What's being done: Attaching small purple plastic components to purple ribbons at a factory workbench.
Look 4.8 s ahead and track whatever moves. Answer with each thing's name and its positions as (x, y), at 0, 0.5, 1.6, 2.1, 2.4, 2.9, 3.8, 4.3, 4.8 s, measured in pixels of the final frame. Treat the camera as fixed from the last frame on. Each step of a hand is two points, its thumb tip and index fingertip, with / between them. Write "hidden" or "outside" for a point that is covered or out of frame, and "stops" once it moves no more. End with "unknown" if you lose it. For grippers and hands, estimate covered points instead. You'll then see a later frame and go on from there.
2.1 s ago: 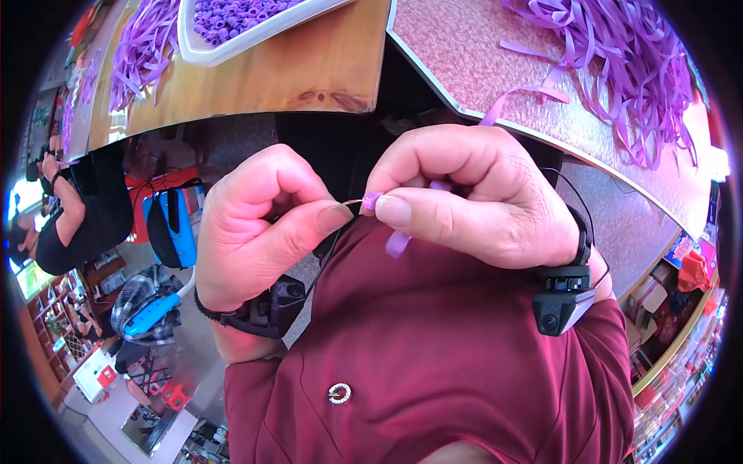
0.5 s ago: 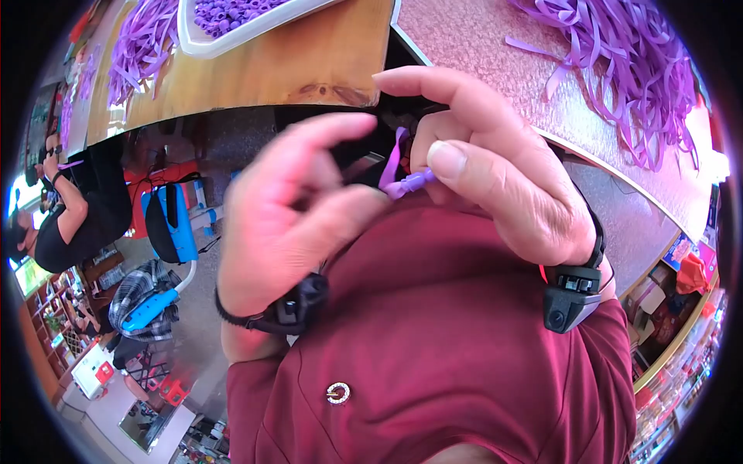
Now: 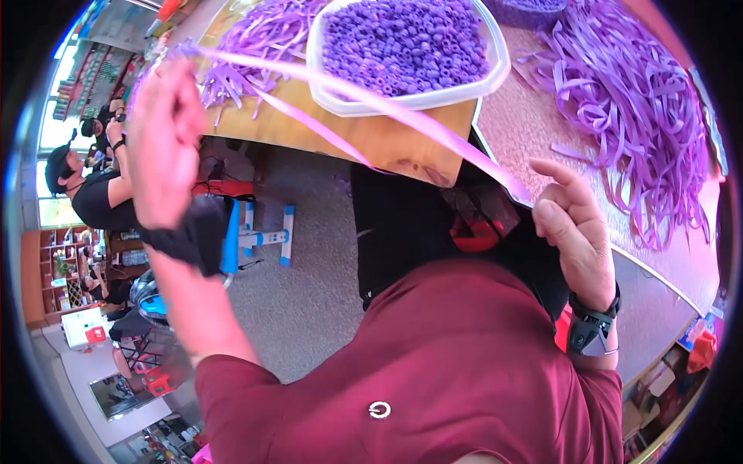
purple ribbon with beads attached: (337, 86) (195, 14) hidden hidden hidden hidden hidden hidden hidden
thin metal threading needle: hidden hidden hidden hidden (505, 115) (544, 233) (515, 221) (505, 222) (512, 219)
large purple plastic bead: hidden hidden hidden hidden (547, 156) (563, 225) (534, 223) (526, 221) (507, 219)
left hand: (167, 77)/(177, 82) (166, 14)/(160, 18) (391, 60)/(383, 59) (394, 59)/(387, 62) (546, 156)/(540, 136) (538, 232)/(546, 187) (494, 219)/(500, 208) (479, 220)/(488, 209) (482, 224)/(505, 203)
right hand: (540, 207)/(530, 161) (562, 189)/(559, 170) (553, 185)/(555, 174) (559, 183)/(556, 172) (571, 219)/(546, 197) (580, 222)/(549, 215) (541, 228)/(528, 214) (533, 228)/(521, 214) (511, 232)/(507, 213)

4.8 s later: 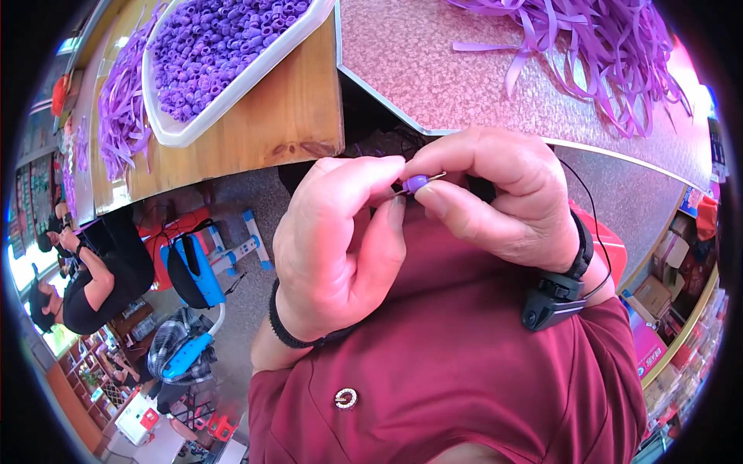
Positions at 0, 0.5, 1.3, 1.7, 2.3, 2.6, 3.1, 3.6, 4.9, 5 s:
thin metal threading needle: (423, 181) (360, 166) (359, 150) (390, 156) (468, 174) (460, 180) (450, 184) (435, 189) (408, 173) (410, 173)
large purple plastic bead: (416, 183) (351, 175) (350, 157) (330, 158) (450, 185) (445, 191) (433, 194) (429, 194) (386, 188) (387, 189)
small purple plastic bead: hidden hidden hidden outside (481, 161) (469, 172) (468, 181) (447, 184) (399, 183) (401, 184)
left hand: (389, 197)/(400, 167) (341, 182)/(346, 161) (342, 165)/(345, 150) (324, 173)/(326, 139) (426, 195)/(446, 159) (425, 196)/(443, 168) (410, 202)/(428, 171) (406, 203)/(426, 162) (381, 193)/(395, 166) (386, 194)/(398, 166)
right hand: (427, 198)/(413, 174) outside outside outside (501, 166)/(462, 135) (488, 185)/(448, 148) (484, 190)/(446, 158) (455, 198)/(445, 157) (489, 146)/(475, 138) (487, 145)/(478, 137)

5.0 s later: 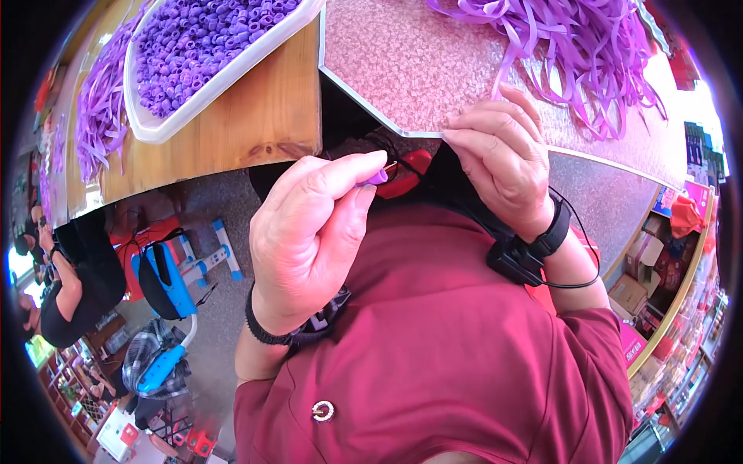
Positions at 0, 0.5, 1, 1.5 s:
thin metal threading needle: (389, 166) (423, 175) (426, 181) hidden
large purple plastic bead: (366, 182) (389, 187) (398, 192) (394, 187)
small purple plastic bead: (380, 176) (410, 181) (416, 185) (409, 183)
plain purple ribbon: (500, 79) (446, 148) (439, 171) (452, 165)
left hand: (363, 187)/(377, 157) (384, 199)/(403, 147) (393, 205)/(404, 143) (388, 199)/(408, 160)
right hand: (463, 143)/(454, 134) (451, 163)/(450, 86) (448, 178)/(445, 106) (441, 174)/(434, 127)

